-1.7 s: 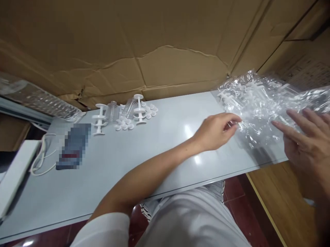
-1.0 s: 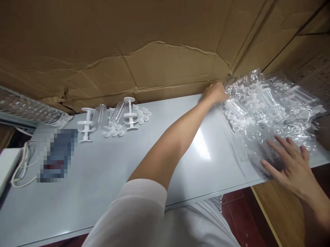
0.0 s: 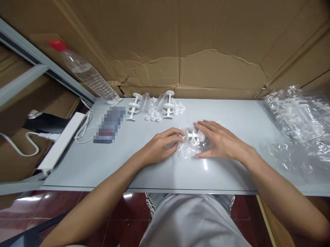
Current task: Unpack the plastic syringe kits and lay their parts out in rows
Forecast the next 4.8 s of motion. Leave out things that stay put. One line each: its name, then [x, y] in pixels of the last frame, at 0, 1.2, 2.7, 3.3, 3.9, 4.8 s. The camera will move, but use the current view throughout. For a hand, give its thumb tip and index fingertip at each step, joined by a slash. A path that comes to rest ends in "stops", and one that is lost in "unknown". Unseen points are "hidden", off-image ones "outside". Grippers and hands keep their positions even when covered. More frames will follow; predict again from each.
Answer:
clear syringe kit bag: [195, 141] [199, 138] [219, 127] [223, 129] stops
white syringe plunger: [193, 135] [197, 139] [166, 135] [178, 135] [176, 145] [187, 107]
clear ribbed syringe barrel: hidden hidden [226, 126] [230, 131] [231, 131] [234, 132]
left hand: [176, 145]/[184, 146] [187, 141]/[189, 143] [154, 134]/[152, 133] [170, 134]/[165, 133] [180, 147]/[182, 141] [197, 94]/[187, 101]
right hand: [197, 154]/[195, 124] [197, 151]/[199, 122] [225, 134]/[227, 111] [228, 139]/[229, 116] [228, 141]/[231, 116] [229, 141]/[235, 112]

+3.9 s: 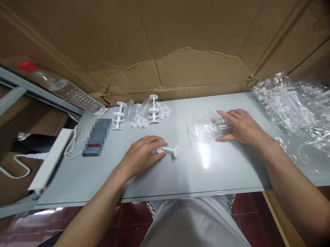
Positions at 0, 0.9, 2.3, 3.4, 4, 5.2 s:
clear syringe kit bag: [211, 128] [210, 128] [221, 128] [213, 118] [201, 118] [201, 118]
white syringe plunger: [164, 150] [175, 108] stops
clear ribbed syringe barrel: [219, 128] [221, 129] [220, 129] [169, 134] [170, 134] [168, 141]
white screw-on syringe tip: hidden hidden hidden [188, 128] [190, 132] [189, 138]
left hand: [166, 152]/[168, 145] [181, 95]/[172, 103] [216, 131]/[217, 124] [158, 134]/[155, 133] [160, 132]/[157, 132] [165, 146]/[165, 139]
right hand: [217, 139]/[217, 112] [217, 139]/[219, 109] [215, 140]/[219, 108] [221, 131]/[224, 105] [187, 118]/[206, 133] [189, 134]/[199, 146]

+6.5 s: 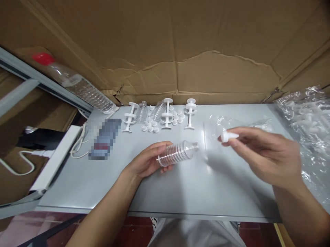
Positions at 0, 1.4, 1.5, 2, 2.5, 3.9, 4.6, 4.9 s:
clear ribbed syringe barrel: [177, 153] [160, 123] [172, 113] [208, 105] [204, 111] [203, 105] [205, 106] [202, 107]
left hand: [165, 147]/[175, 154] [162, 129]/[164, 124] [175, 123]/[173, 119] [201, 114]/[193, 109] [194, 141]/[193, 135] [193, 127]/[188, 121] [188, 116]/[183, 109] [187, 118]/[182, 110]
right hand: [228, 144]/[225, 136] [201, 105]/[200, 106] [198, 94]/[199, 102] [203, 96]/[210, 101] [197, 108]/[206, 106] [194, 99]/[209, 103] [199, 106]/[207, 102] [200, 109]/[205, 101]

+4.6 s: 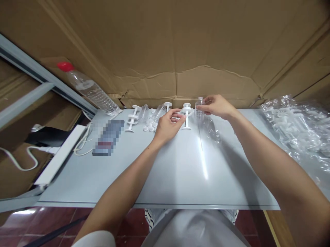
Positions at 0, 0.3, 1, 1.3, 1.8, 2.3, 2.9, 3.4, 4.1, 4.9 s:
clear syringe kit bag: [217, 132] [217, 132] [217, 132] [217, 132] [217, 132] [217, 132] [217, 132] [220, 136] [219, 151] [227, 154]
clear ribbed syringe barrel: [200, 110] [197, 111] [199, 115] [199, 117] [196, 119] [196, 119] [198, 119] [201, 120] [212, 121] [198, 123]
left hand: [185, 117]/[181, 112] [184, 118]/[180, 113] [184, 120]/[181, 114] [184, 121]/[181, 115] [185, 123]/[182, 118] [184, 123]/[183, 119] [206, 138]/[202, 138] [214, 150]/[212, 145] [194, 166]/[200, 164] [207, 171]/[212, 166]
right hand: [194, 109]/[201, 106] [195, 112]/[199, 106] [193, 109]/[203, 113] [193, 113]/[203, 115] [191, 116]/[199, 119] [191, 113]/[199, 119] [193, 109]/[204, 119] [198, 109]/[206, 117] [233, 134]/[235, 127] [197, 120]/[202, 118]

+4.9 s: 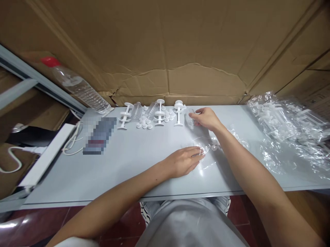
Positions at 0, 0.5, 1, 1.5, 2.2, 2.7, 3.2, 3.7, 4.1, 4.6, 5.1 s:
clear syringe kit bag: [217, 145] [215, 145] [215, 145] [218, 144] [215, 138] [203, 142] [201, 143] [202, 142] [204, 142] [205, 141] [199, 145]
small white nozzle: hidden hidden hidden hidden [196, 144] [184, 123] [190, 116] [193, 111] stops
small white nozzle: hidden hidden hidden hidden hidden hidden hidden hidden hidden [192, 145] [179, 131]
left hand: [199, 162]/[204, 158] [198, 163]/[204, 159] [198, 163]/[203, 158] [200, 160]/[207, 150] [196, 150]/[199, 141] [188, 127]/[189, 125] [192, 114]/[193, 114] [179, 151]/[178, 156] [189, 146]/[189, 144] [191, 150]/[193, 146] [181, 134]/[182, 131]
right hand: [190, 115]/[194, 114] [183, 113]/[192, 110] [188, 110]/[196, 109] [237, 136]/[235, 140] [239, 126]/[240, 129] [233, 131]/[233, 129] [230, 130]/[232, 126] [230, 133]/[229, 129] [228, 134]/[228, 129] [226, 134]/[226, 129] [226, 134]/[224, 131]

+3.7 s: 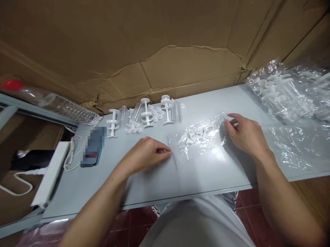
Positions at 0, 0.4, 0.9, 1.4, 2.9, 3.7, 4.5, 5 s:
small white nozzle: hidden hidden [184, 143] [162, 133] [182, 109] stops
small white nozzle: hidden hidden hidden hidden hidden [186, 141] [183, 110] [182, 113]
left hand: [169, 154]/[170, 157] [178, 147]/[178, 145] [183, 149]/[186, 144] [165, 136]/[168, 132] [175, 151]/[179, 149] [185, 144]/[185, 141] [185, 112]/[185, 113] [167, 136]/[165, 139]
right hand: [226, 122]/[226, 117] [224, 123]/[225, 118] [222, 125]/[222, 118] [222, 125]/[220, 120] [221, 124]/[222, 118] [211, 129]/[222, 116] [211, 129]/[220, 119] [211, 130]/[220, 119]

